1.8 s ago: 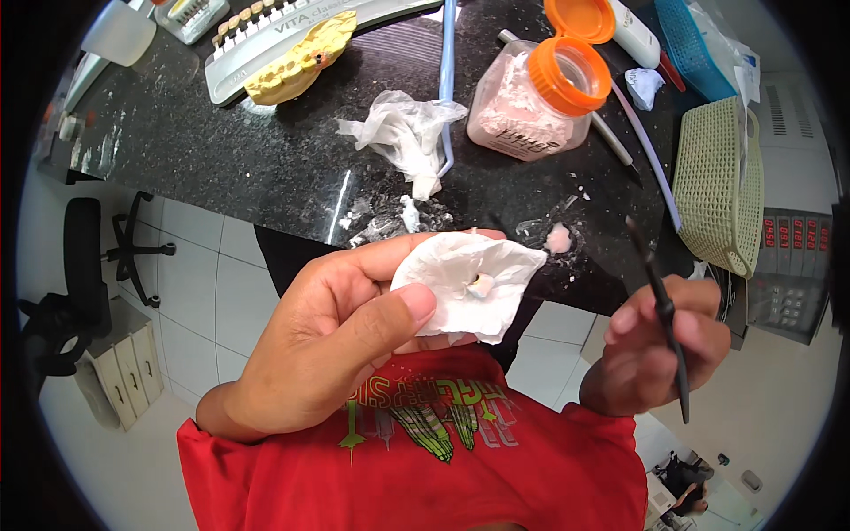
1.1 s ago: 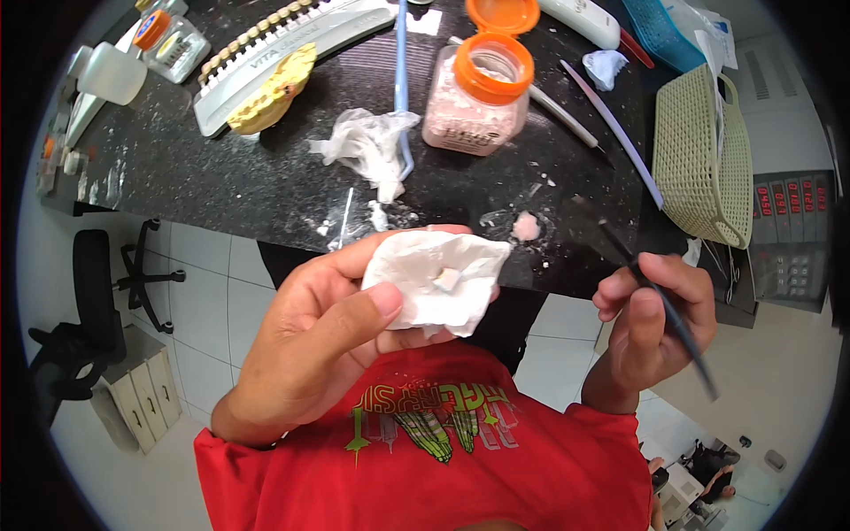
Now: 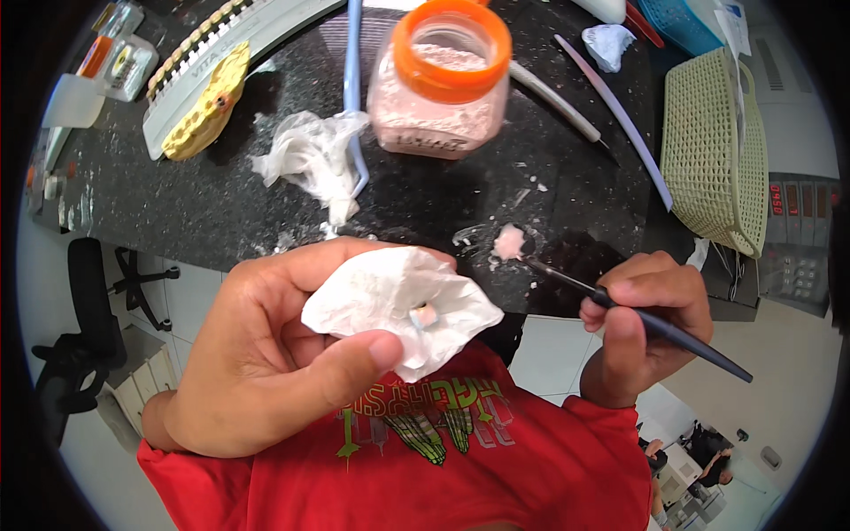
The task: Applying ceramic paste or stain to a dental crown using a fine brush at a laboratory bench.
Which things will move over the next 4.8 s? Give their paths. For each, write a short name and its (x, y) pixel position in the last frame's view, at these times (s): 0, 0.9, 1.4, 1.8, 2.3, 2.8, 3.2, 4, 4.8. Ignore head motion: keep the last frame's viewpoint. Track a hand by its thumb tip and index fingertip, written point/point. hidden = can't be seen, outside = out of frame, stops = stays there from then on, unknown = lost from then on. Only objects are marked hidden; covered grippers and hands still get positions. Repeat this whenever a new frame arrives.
black fine-tipped brush: (637, 313) (589, 369) (585, 370) (590, 369) (586, 370) stops
left hand: (427, 348)/(426, 271) (423, 361)/(453, 280) unknown
right hand: (605, 308)/(624, 287) (560, 380)/(592, 353) (555, 383)/(586, 357) (557, 382)/(592, 357) (556, 381)/(587, 360) (553, 383)/(587, 356) (552, 383)/(586, 359) (548, 384)/(582, 365) (547, 385)/(582, 365)

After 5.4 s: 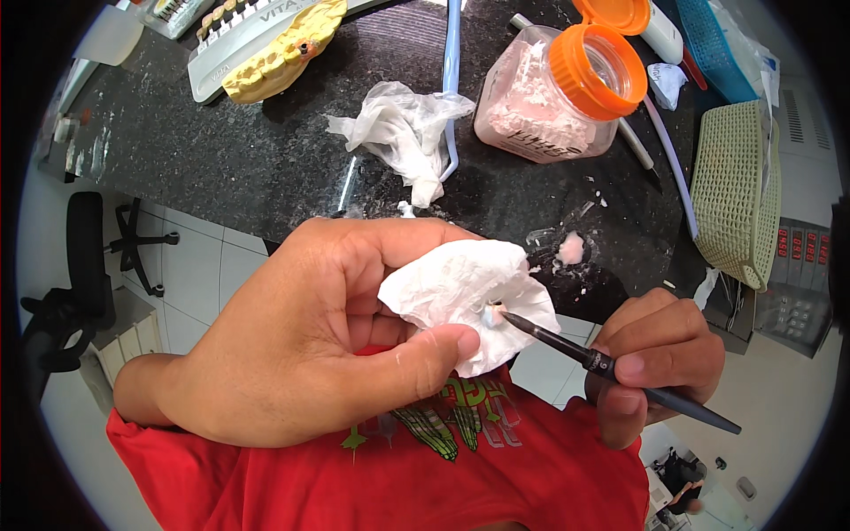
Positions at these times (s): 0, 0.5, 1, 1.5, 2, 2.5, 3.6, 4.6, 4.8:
black fine-tipped brush: (622, 373) (619, 375) (737, 383) (692, 350) (708, 397) (689, 367) (727, 404) (697, 350) (697, 350)
folded white tissue pad: (467, 300) (464, 299) (498, 308) (587, 336) (619, 329) (612, 321) (621, 324) (611, 306) (611, 307)
small dental crown: (494, 315) (491, 312) (516, 319) (592, 339) (629, 331) (628, 329) (630, 329) (627, 309) (627, 310)
small torn tissue scrap: (705, 284) (705, 284) (705, 284) (705, 284) (748, 364) (668, 328) (711, 303) stops
left hand: (481, 348)/(501, 274) (485, 343)/(503, 273) (504, 371)/(499, 262) (590, 370)/(574, 275) (619, 348)/(616, 280) (626, 351)/(608, 282) (633, 346)/(607, 282) (608, 333)/(600, 278) (607, 335)/(602, 281)
right hand: (584, 381)/(623, 363) (583, 405)/(620, 367) (678, 385)/(689, 375) (657, 319)/(706, 297) (721, 352)/(718, 331) (618, 352)/(645, 326) (738, 370)/(761, 349) (607, 330)/(667, 298) (606, 329)/(666, 300)

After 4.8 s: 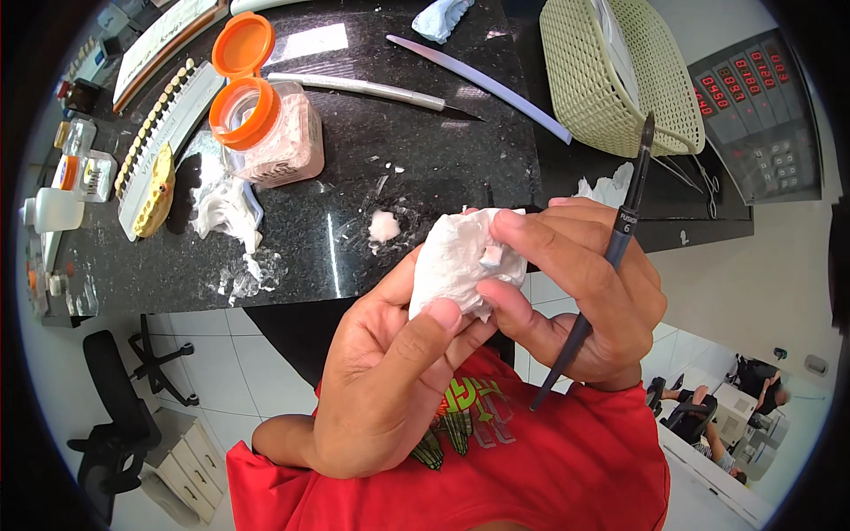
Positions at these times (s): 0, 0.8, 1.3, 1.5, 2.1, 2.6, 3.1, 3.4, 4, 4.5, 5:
black fine-tipped brush: (612, 260) (603, 262) (639, 278) (556, 270) (539, 232) (547, 282) (537, 284) (538, 279) (519, 314) (467, 342) (460, 338)
folded white tissue pad: (469, 260) (454, 262) (410, 303) (324, 303) (327, 305) (327, 300) (329, 305) (330, 307) (333, 297) (324, 284) (322, 283)
small dental crown: (493, 255) (479, 259) (422, 302) (332, 300) (342, 306) (343, 302) (343, 308) (344, 310) (350, 300) (340, 280) (338, 278)
left hand: (448, 291)/(468, 238) (451, 305)/(451, 231) (380, 332)/(407, 269) (283, 323)/(331, 269) (306, 317)/(338, 271) (320, 327)/(347, 274) (329, 323)/(348, 275) (327, 321)/(350, 276) (333, 319)/(349, 265) (318, 314)/(334, 244) (318, 311)/(337, 241)
right hand: (484, 284)/(518, 224) (472, 281)/(500, 234) (698, 419)/(597, 252) (514, 278)/(526, 213) (553, 294)/(511, 222) (495, 265)/(537, 244) (489, 264)/(508, 248) (492, 262)/(512, 246) (493, 349)/(505, 322) (436, 348)/(452, 327) (433, 348)/(438, 326)

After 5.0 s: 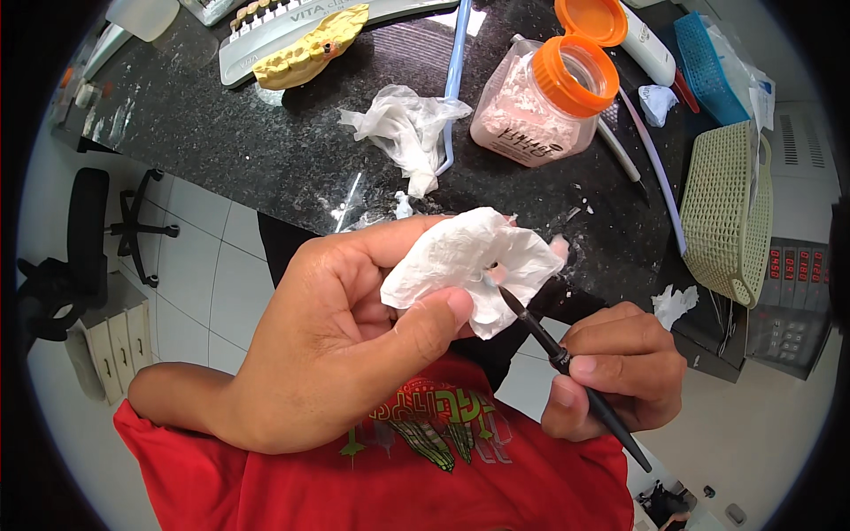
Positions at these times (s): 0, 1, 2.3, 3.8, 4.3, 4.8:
black fine-tipped brush: (578, 377) (572, 373) hidden (641, 346) (640, 347) (633, 353)
folded white tissue pad: (471, 268) (468, 267) (447, 300) (475, 309) (483, 308) (482, 286)
small dental crown: (494, 273) (491, 271) (465, 301) (485, 313) (493, 313) (499, 290)
left hand: (483, 302)/(487, 231) (476, 298)/(484, 229) (423, 333)/(466, 259) (436, 306)/(470, 272) (446, 296)/(476, 276) (464, 300)/(469, 256)

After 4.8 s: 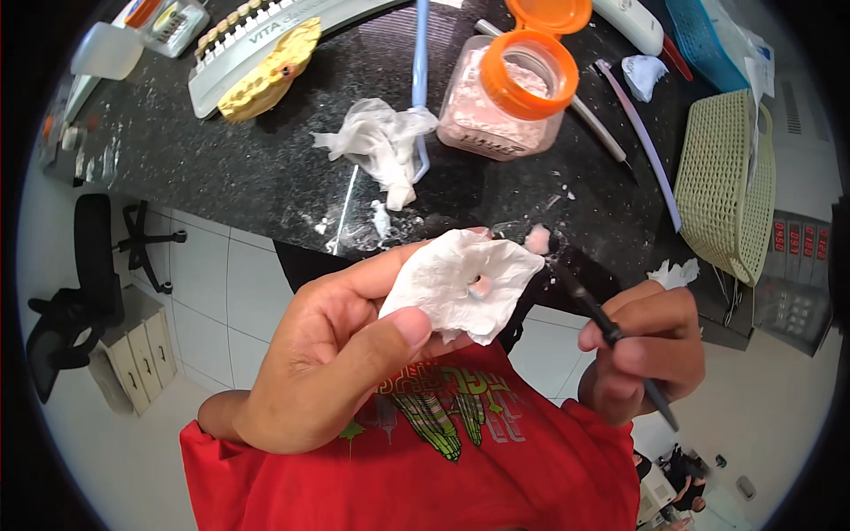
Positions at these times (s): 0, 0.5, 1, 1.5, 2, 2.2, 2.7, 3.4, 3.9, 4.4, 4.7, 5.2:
black fine-tipped brush: (619, 340) (578, 366) (581, 364) (576, 367) (573, 364) stops
right hand: (578, 368)/(613, 351) (552, 364)/(581, 355) (553, 365)/(581, 357) (550, 366)/(578, 358) (547, 363)/(575, 356) (549, 365)/(578, 355) (546, 361)/(574, 354) (550, 361)/(577, 351) (553, 363)/(582, 356) (547, 363)/(576, 356) (543, 364)/(573, 358) (544, 363)/(574, 351)

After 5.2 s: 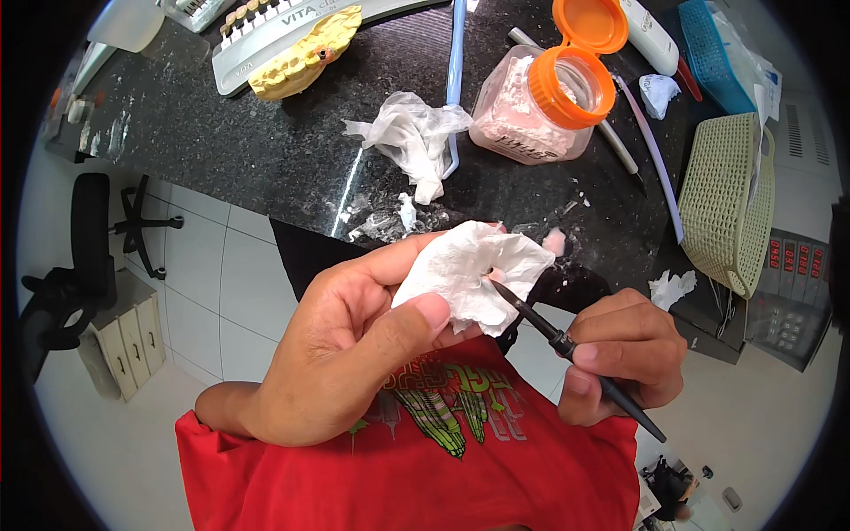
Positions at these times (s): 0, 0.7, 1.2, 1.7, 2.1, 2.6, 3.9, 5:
black fine-tipped brush: (579, 360) (665, 339) (622, 338) (618, 308) (614, 297) (618, 298) (626, 314) (631, 308)
small dental crown: (494, 276) (495, 278) (501, 283) (497, 281) (498, 279) (502, 272) (507, 276) (516, 271)
left hand: (462, 292)/(471, 234) (452, 298)/(485, 228) (455, 301)/(479, 230) (450, 309)/(479, 226) (448, 307)/(483, 233) (452, 306)/(484, 235) (454, 311)/(488, 243) (450, 310)/(485, 251)
right hand: (551, 362)/(584, 350) (578, 328)/(616, 302) (482, 325)/(555, 254) (483, 296)/(543, 236) (486, 289)/(537, 233) (487, 289)/(546, 227) (502, 291)/(563, 234) (504, 286)/(560, 228)

